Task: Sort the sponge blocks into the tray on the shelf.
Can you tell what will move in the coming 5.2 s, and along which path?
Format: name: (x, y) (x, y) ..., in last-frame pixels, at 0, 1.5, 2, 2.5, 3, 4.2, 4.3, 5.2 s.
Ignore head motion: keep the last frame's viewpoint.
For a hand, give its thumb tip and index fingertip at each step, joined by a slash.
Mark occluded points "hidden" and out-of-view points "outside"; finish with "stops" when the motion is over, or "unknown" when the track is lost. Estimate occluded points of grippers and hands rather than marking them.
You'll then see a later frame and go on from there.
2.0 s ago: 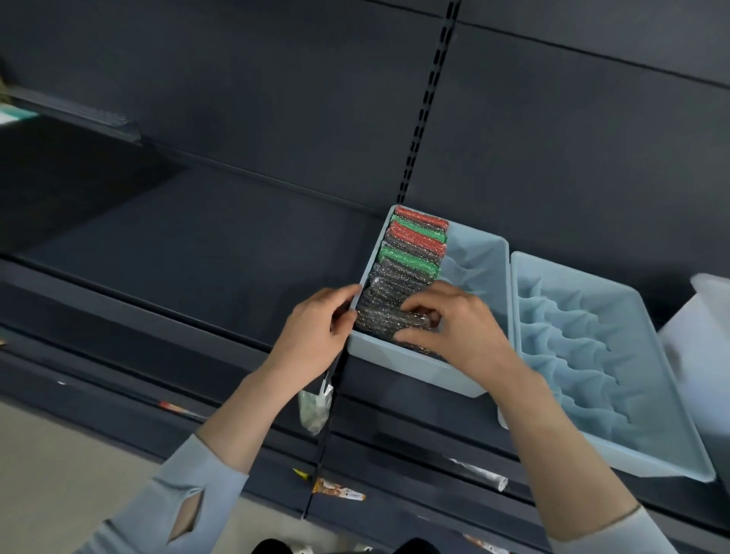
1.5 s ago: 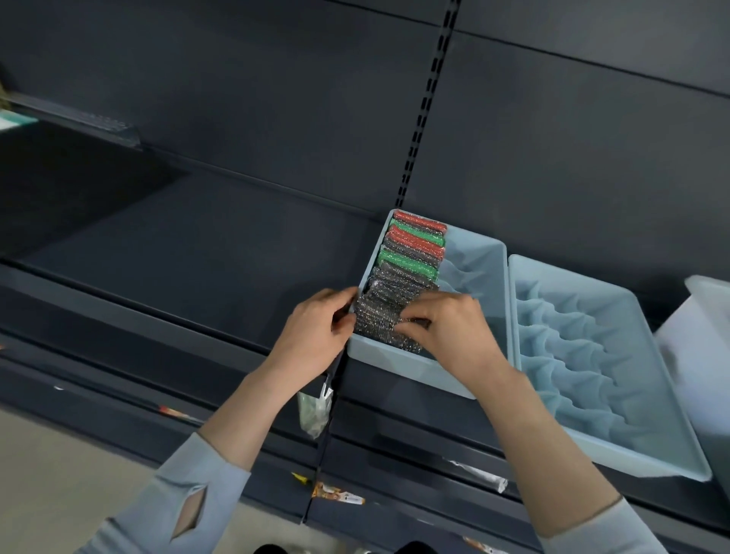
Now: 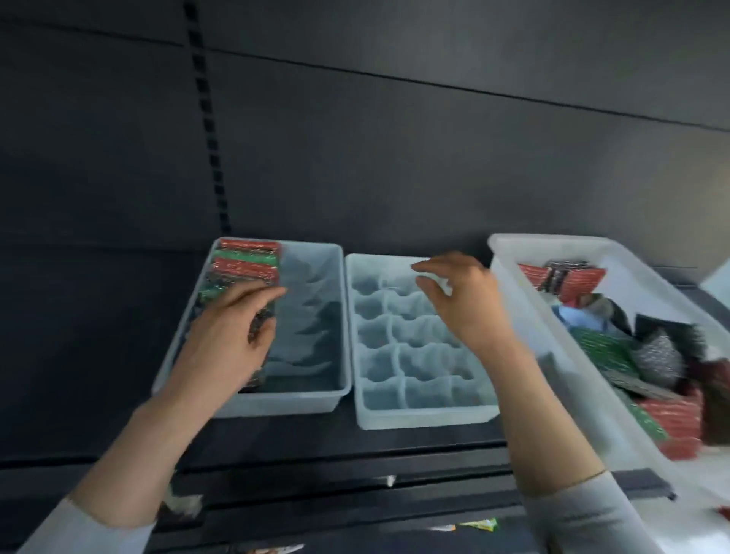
silver-grey sponge: (658, 358) (658, 358) (659, 361) (573, 306) (346, 240) (296, 265) (296, 265) hidden
red sponge: (579, 283) (622, 255) (638, 274) (438, 263) (212, 274) (189, 226) (194, 226) (296, 260)
left hand: (270, 322)/(283, 287) (614, 257)/(570, 244) (613, 260)/(569, 240) (422, 252)/(383, 231) (205, 265)/(170, 251) (178, 225)/(157, 222) (181, 224)/(162, 225) (195, 240)/(177, 235)
right hand: (421, 279)/(414, 267) (604, 260)/(590, 261) (666, 370)/(636, 345) (580, 287)/(570, 281) (362, 239)/(360, 226) (325, 255)/(312, 254) (314, 254)/(307, 247) (328, 257)/(310, 253)

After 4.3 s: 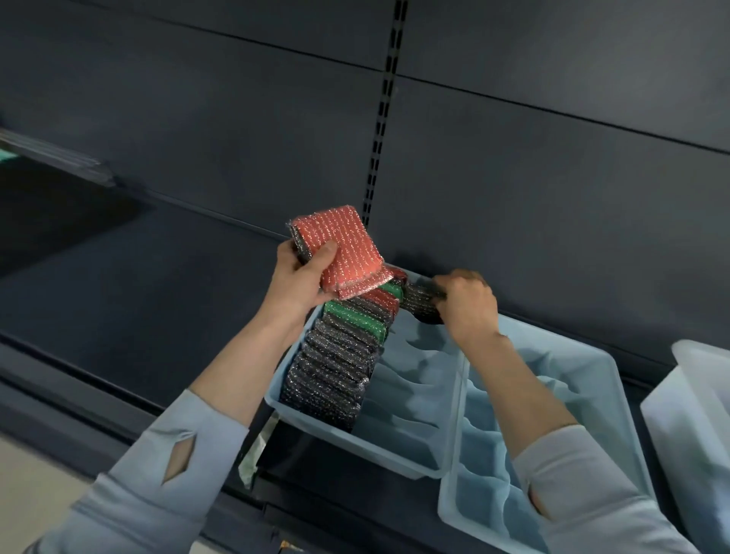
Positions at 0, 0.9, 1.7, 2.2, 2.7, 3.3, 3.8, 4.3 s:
red sponge: (344, 249) (425, 298) (426, 312) hidden hidden hidden hidden hidden
red sponge: hidden (353, 265) (392, 274) (429, 299) (410, 315) (415, 301) stops
left hand: (334, 242)/(317, 237) (340, 259)/(326, 248) (379, 265)/(363, 241) (354, 269)/(349, 251) (357, 274)/(352, 261) stops
right hand: (444, 295)/(438, 285) (459, 305)/(441, 294) (400, 274)/(406, 278) (447, 300)/(445, 291) (441, 328)/(433, 324) (429, 327)/(434, 315) (426, 309)/(427, 289) (432, 302)/(431, 299)

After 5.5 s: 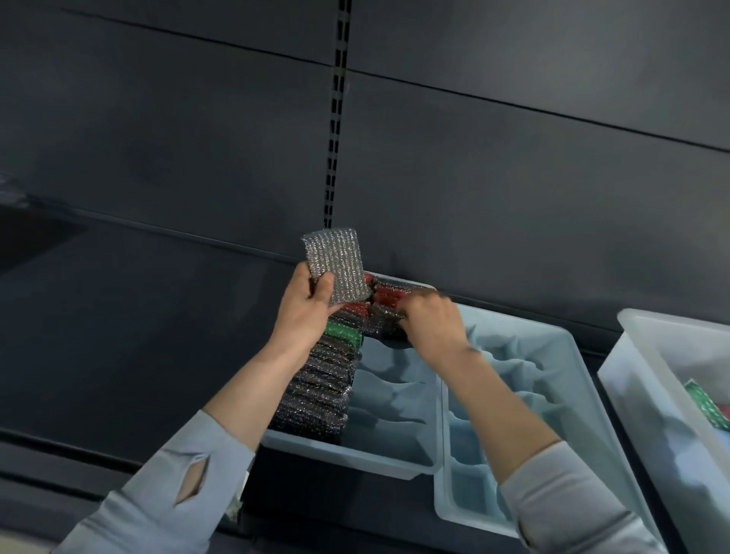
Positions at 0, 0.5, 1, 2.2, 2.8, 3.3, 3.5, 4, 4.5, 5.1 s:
silver-grey sponge: (336, 265) (359, 276) (399, 317) (455, 360) stops
left hand: (328, 274)/(331, 260) (348, 280)/(350, 273) (349, 333)/(354, 303) (613, 377)/(623, 354) outside outside outside outside outside outside
right hand: (415, 317)/(403, 310) (402, 276)/(402, 278) (426, 318)/(419, 288) outside outside outside outside outside outside outside

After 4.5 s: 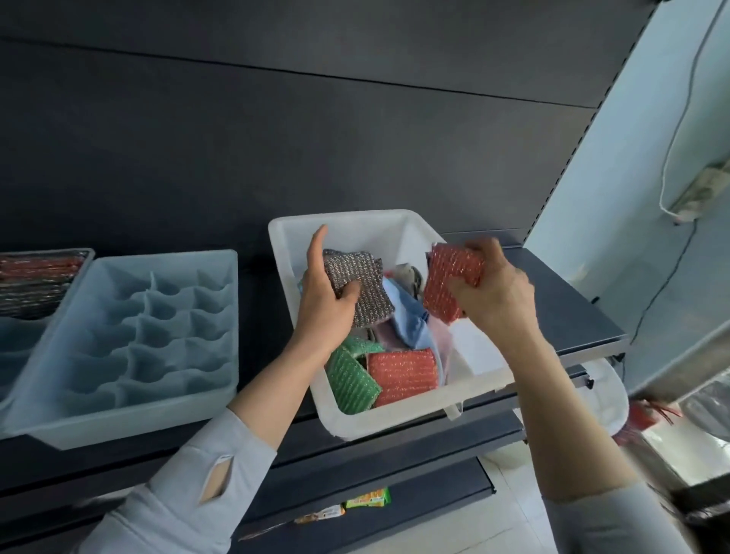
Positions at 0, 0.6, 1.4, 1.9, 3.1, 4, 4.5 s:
silver-grey sponge: (358, 288) (213, 242) outside outside outside outside hidden
red sponge: (452, 281) (245, 232) outside outside outside outside hidden
left hand: (360, 280)/(328, 221) (236, 237)/(221, 214) outside outside outside outside outside
right hand: (455, 274)/(466, 246) (280, 228)/(284, 233) outside (31, 311)/(15, 299) (1, 295)/(1, 276) outside outside

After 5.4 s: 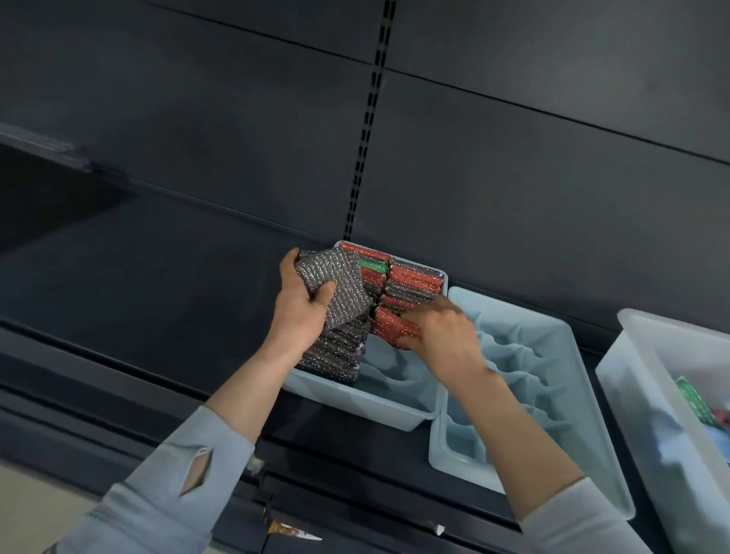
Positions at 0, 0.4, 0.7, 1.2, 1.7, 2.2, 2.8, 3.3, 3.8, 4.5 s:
silver-grey sponge: (335, 286) (343, 280) (384, 281) (387, 343) (387, 360) hidden hidden hidden hidden hidden
dark grey sponge: hidden hidden (338, 251) (346, 293) (401, 323) (389, 352) hidden hidden hidden hidden
left hand: (331, 280)/(296, 245) (345, 280)/(318, 227) (354, 271)/(347, 244) (329, 302)/(319, 269) (356, 337)/(357, 305) (349, 352)/(357, 327) (449, 353)/(475, 337) outside outside outside/(709, 339)
right hand: (400, 339)/(404, 320) (386, 283)/(392, 279) (390, 292)/(395, 291) (402, 352)/(398, 332) (420, 324)/(421, 304) (397, 370)/(402, 349) (589, 413)/(581, 392) outside outside outside

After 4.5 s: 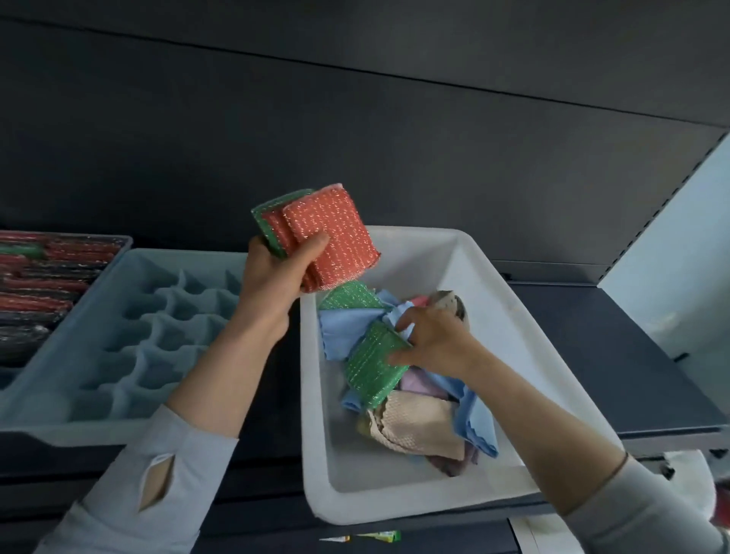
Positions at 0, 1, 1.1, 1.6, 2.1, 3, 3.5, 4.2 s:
stack of red sponges: (328, 235) (243, 238) (226, 241) outside outside outside outside outside
green sponge: (351, 297) (379, 293) (376, 261) (89, 268) outside outside outside hidden
green sponge: (378, 362) (283, 283) (272, 286) outside outside outside outside outside
green sponge: (268, 217) (180, 249) (159, 250) outside outside outside hidden hidden
left hand: (326, 235)/(299, 228) (243, 237)/(227, 235) (229, 239)/(215, 237) outside outside outside outside outside
right hand: (388, 354)/(401, 333) (380, 286)/(383, 277) (376, 252)/(392, 238) (102, 258)/(128, 233) outside (44, 371)/(12, 354) outside outside

